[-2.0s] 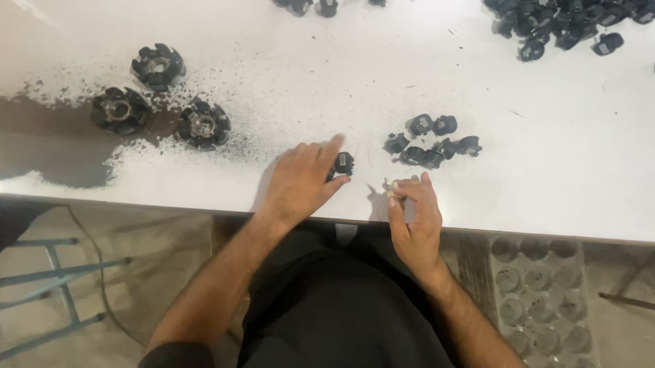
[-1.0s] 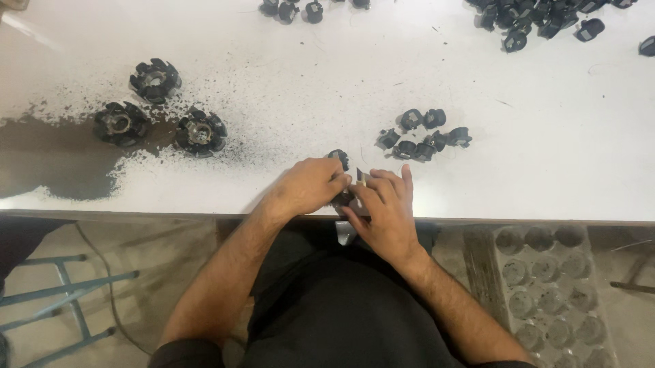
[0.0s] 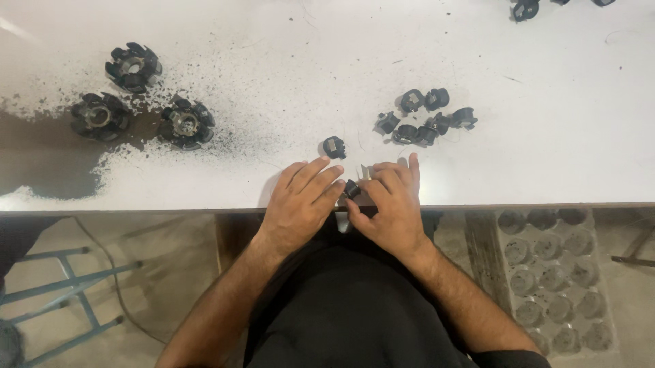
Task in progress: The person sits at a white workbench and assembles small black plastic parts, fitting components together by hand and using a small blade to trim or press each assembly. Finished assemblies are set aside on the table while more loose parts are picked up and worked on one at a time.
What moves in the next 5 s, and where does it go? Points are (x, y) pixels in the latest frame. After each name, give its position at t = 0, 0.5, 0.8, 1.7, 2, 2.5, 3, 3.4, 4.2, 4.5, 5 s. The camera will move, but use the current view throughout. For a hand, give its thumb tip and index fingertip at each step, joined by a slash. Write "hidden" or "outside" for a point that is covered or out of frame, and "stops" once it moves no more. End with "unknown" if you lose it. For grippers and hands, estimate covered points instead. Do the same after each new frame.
small blade with pale handle: (366, 174) (376, 171) (380, 167) (378, 197) (375, 202) (364, 203) (364, 191) (398, 163) (382, 173) (384, 170) (394, 169)
small black plastic bobbin: (351, 189) (357, 187) (361, 181) (368, 176) (365, 179) (357, 185) (360, 181) (373, 174) (376, 187) (372, 186) (375, 179)
left hand: (336, 195)/(341, 182) (341, 192)/(335, 187) (344, 205)/(332, 195) (359, 190)/(359, 189) (356, 191)/(354, 185) (350, 198)/(350, 194) (349, 194)/(351, 189) (355, 173)/(351, 170) (359, 193)/(362, 189) (344, 186)/(342, 183) (358, 192)/(361, 170)
right hand: (351, 203)/(359, 184) (360, 200)/(368, 183) (364, 196)/(374, 179) (373, 200)/(375, 190) (370, 203)/(372, 196) (366, 209)/(368, 208) (368, 201)/(365, 196) (388, 190)/(387, 176) (369, 203)/(376, 181) (370, 202)/(376, 181) (382, 191)/(386, 177)

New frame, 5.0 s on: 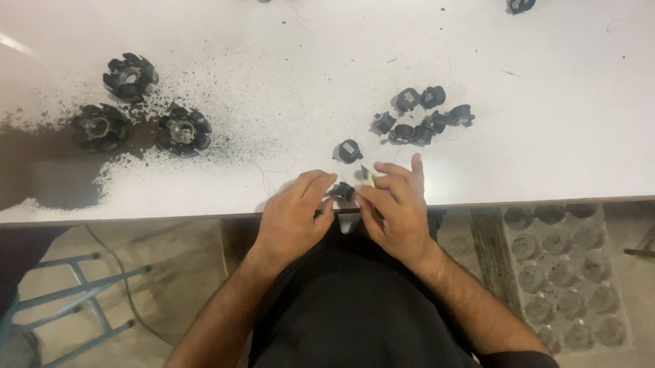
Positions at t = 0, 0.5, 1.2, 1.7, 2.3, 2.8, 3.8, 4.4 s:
small blade with pale handle: (367, 179) (349, 201) (413, 168) (344, 170) (355, 176) (358, 177) (354, 214) (353, 215)
small black plastic bobbin: (343, 191) (343, 186) (408, 152) stops
small black plastic bobbin: (349, 151) (349, 151) (347, 151) (332, 194) (337, 194) (340, 191) stops
left hand: (331, 203)/(332, 180) (334, 197)/(327, 193) (358, 159)/(336, 145) (325, 188)/(331, 179) (311, 194)/(313, 189) (342, 202)/(338, 194) (336, 207)/(336, 207) (337, 206)/(336, 203)
right hand: (357, 200)/(358, 187) (350, 209)/(350, 200) (412, 175)/(411, 165) (340, 209)/(340, 183) (343, 207)/(350, 188) (345, 203)/(354, 188) (349, 215)/(348, 208) (354, 219)/(355, 217)

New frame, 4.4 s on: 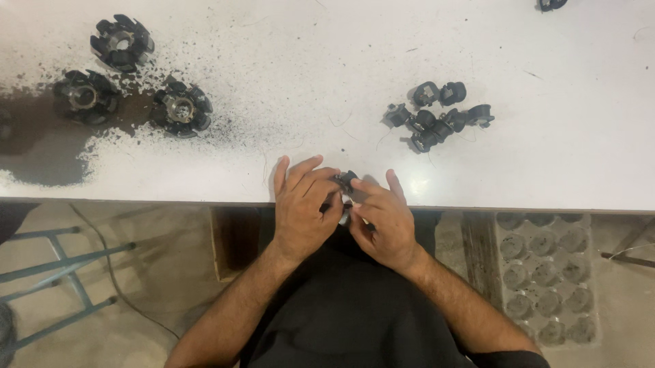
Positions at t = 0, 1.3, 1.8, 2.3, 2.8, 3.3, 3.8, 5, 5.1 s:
small blade with pale handle: (354, 203) (367, 170) (365, 175) (369, 193) (357, 198) (380, 170) (440, 34) (369, 179) (372, 187)
bunch of small black plastic bobbins: (438, 111) (438, 111) (438, 111) (438, 111) (438, 111) (442, 116) outside hidden hidden
round black stator core: (181, 108) (181, 108) (181, 108) (181, 108) (181, 108) (181, 108) (181, 108) (347, 190) (346, 190)
left hand: (337, 193)/(336, 190) (337, 196)/(339, 188) (339, 193)/(338, 188) (339, 194)/(331, 193) (339, 198)/(335, 196) (329, 185)/(328, 177) (169, 185)/(135, 168) (357, 206)/(343, 185) (356, 202)/(346, 187)
right hand: (354, 208)/(357, 206) (353, 203)/(361, 182) (352, 208)/(357, 186) (364, 203)/(369, 198) (358, 212)/(360, 205) (395, 174)/(399, 168) (434, 28)/(442, 17) (367, 184)/(374, 176) (365, 189)/(373, 181)

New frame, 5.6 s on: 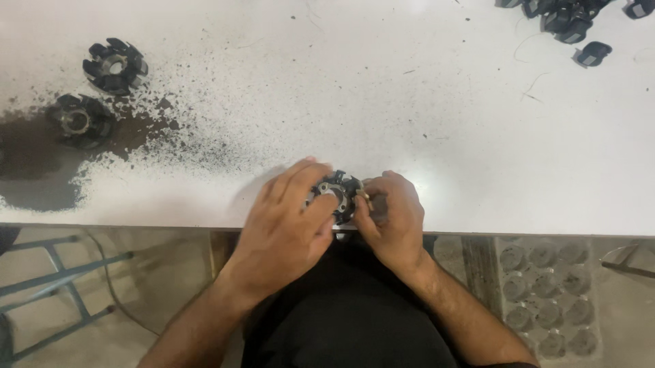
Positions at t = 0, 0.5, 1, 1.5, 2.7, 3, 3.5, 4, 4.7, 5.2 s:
small blade with pale handle: (364, 194) (359, 213) (357, 212) (358, 214) (366, 197) (366, 196) (357, 209) (356, 209) (462, 173) (499, 157)
round black stator core: (334, 198) (337, 199) (334, 199) (338, 199) (338, 200) (339, 201) (338, 203) (339, 202) (443, 173) (479, 157)
round black stator core: (80, 121) (80, 121) (80, 121) (80, 121) (80, 121) (80, 121) (80, 121) (80, 121) (65, 117) (214, 140)
left hand: (325, 217)/(327, 200) (336, 201)/(335, 191) (342, 206)/(339, 199) (336, 200)/(331, 200) (332, 186)/(332, 178) (332, 198)/(333, 186) (330, 192)/(330, 180) (325, 196)/(323, 187) (111, 104)/(6, 89) (220, 177)/(220, 93)
right hand: (359, 197)/(368, 191) (354, 212)/(359, 202) (351, 209)/(356, 201) (353, 210)/(357, 203) (359, 195)/(364, 190) (359, 194)/(362, 189) (349, 208)/(353, 201) (350, 206)/(353, 199) (451, 172)/(461, 169) (491, 159)/(502, 160)

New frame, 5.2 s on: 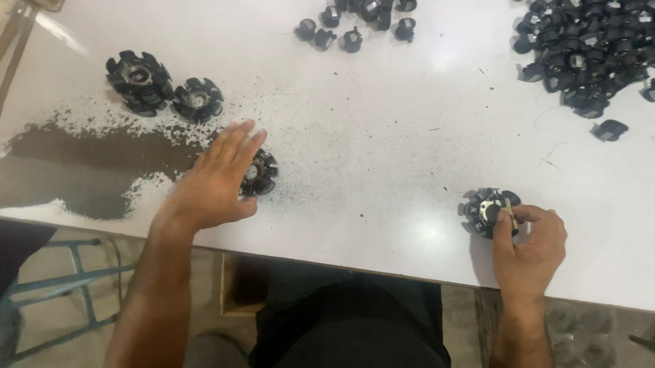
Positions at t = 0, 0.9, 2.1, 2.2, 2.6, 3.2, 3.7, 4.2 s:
small blade with pale handle: (511, 215) (389, 250) (385, 253) (383, 250) (400, 242) (393, 239) (392, 235) (382, 245)
round black stator core: (253, 172) (369, 241) stops
left hand: (250, 203)/(262, 131) (367, 247)/(365, 230) (364, 238)/(361, 237) (365, 239)/(361, 238) (343, 223)/(333, 214) (357, 233)/(357, 217) (359, 233)/(360, 223) (355, 232)/(354, 221)
right hand: (502, 216)/(513, 218) (385, 255)/(394, 245) (379, 249)/(384, 241) (379, 249)/(382, 242) (396, 241)/(402, 235) (386, 234)/(392, 229) (386, 234)/(390, 225) (376, 245)/(380, 237)

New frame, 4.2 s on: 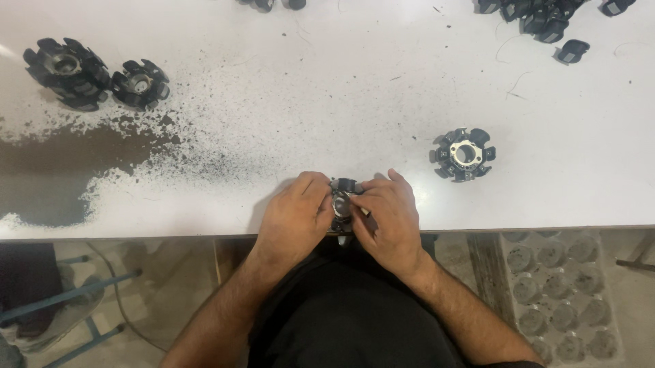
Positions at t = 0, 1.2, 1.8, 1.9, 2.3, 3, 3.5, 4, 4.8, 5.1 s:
small blade with pale handle: (359, 208) (455, 177) (484, 154) (485, 155) (376, 201) (352, 201) (352, 200) (362, 201) (355, 188) (350, 203)
round black stator core: (341, 205) (435, 179) (464, 157) stops
round black stator core: (139, 84) (126, 81) (310, 179) (331, 193) (332, 198) (329, 194) (329, 195) (324, 198) (331, 198) (332, 204)
left hand: (329, 199)/(326, 188) (191, 95)/(103, 61) (338, 205)/(310, 133) (362, 214)/(321, 147) (341, 205)/(330, 192) (335, 197)/(332, 190) (331, 194)/(326, 196) (306, 177)/(292, 166) (326, 197)/(327, 184) (320, 190)/(320, 183)
right hand: (354, 210)/(355, 199) (447, 176)/(454, 170) (478, 154)/(487, 149) (477, 157)/(488, 150) (375, 208)/(381, 195) (348, 204)/(349, 195) (350, 203)/(350, 194) (357, 201)/(359, 192) (348, 190)/(350, 181) (344, 208)/(344, 195)

